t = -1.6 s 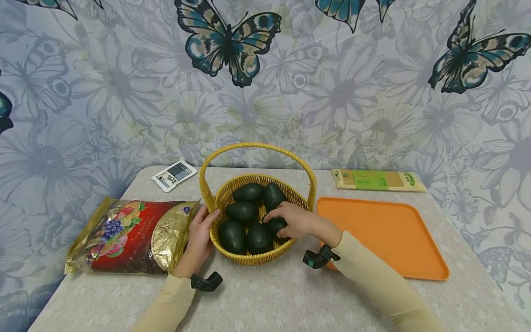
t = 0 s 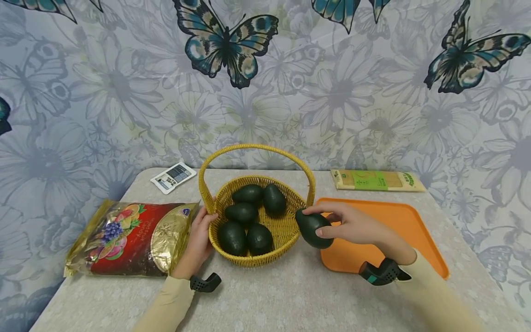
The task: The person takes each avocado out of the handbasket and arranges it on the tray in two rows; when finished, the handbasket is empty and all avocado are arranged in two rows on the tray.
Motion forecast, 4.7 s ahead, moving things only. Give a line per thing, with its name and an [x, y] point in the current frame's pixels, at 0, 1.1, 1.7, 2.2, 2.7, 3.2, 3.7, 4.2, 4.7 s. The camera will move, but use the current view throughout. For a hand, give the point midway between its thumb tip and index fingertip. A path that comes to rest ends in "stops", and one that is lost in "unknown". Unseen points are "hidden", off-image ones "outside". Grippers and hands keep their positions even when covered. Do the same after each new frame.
dark green avocado: [314, 228] [343, 208] [332, 207] [330, 208] stops
right hand: [303, 222] [334, 198] [322, 197] [321, 198] [321, 198] [324, 196] [325, 195] [337, 187] [327, 195]

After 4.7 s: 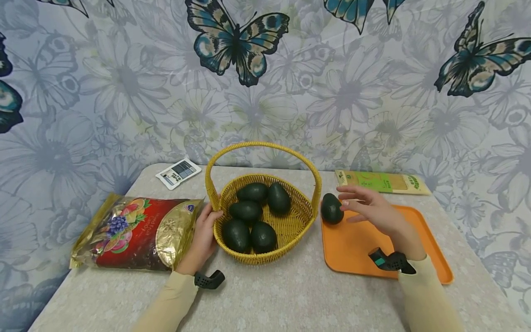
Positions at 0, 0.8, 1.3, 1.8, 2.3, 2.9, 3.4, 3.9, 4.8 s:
dark green avocado: [263, 237] [263, 237] [263, 237] [263, 237] [263, 237] [263, 238] [264, 236] [272, 228] [326, 233]
right hand: [333, 195] [273, 214] [254, 213] [249, 220] [247, 229] [247, 230] [249, 229] [260, 220] [317, 223]

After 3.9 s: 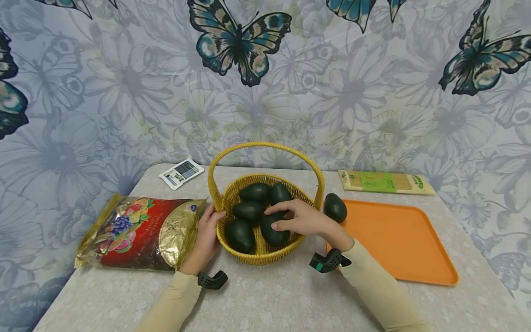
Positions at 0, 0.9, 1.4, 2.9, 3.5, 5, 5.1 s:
dark green avocado: [275, 228] [329, 233] [358, 220] [361, 212] [362, 212] [368, 212] [368, 212]
right hand: [262, 220] [320, 223] [350, 209] [355, 201] [357, 201] stops

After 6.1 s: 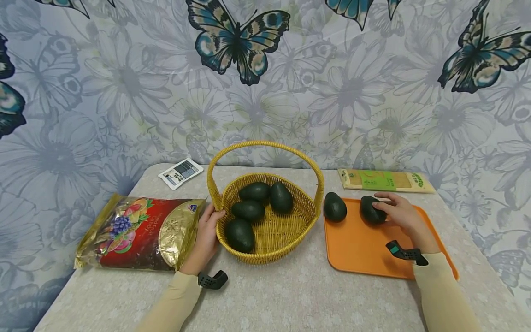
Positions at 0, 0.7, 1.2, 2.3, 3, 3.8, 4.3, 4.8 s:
right hand: [367, 198] [374, 194] [378, 188] [303, 213] [245, 224] [228, 234] [228, 239] [228, 241]

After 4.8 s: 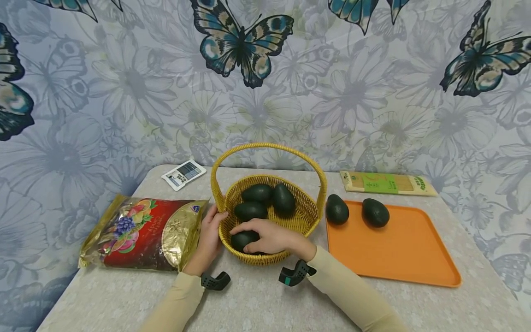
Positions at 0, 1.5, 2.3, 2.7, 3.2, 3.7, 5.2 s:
dark green avocado: [246, 240] [286, 226] [352, 235] [387, 224] [409, 217] [416, 218] [420, 216]
right hand: [231, 242] [274, 216] [341, 222] [378, 210] [398, 204] [401, 204] [416, 204]

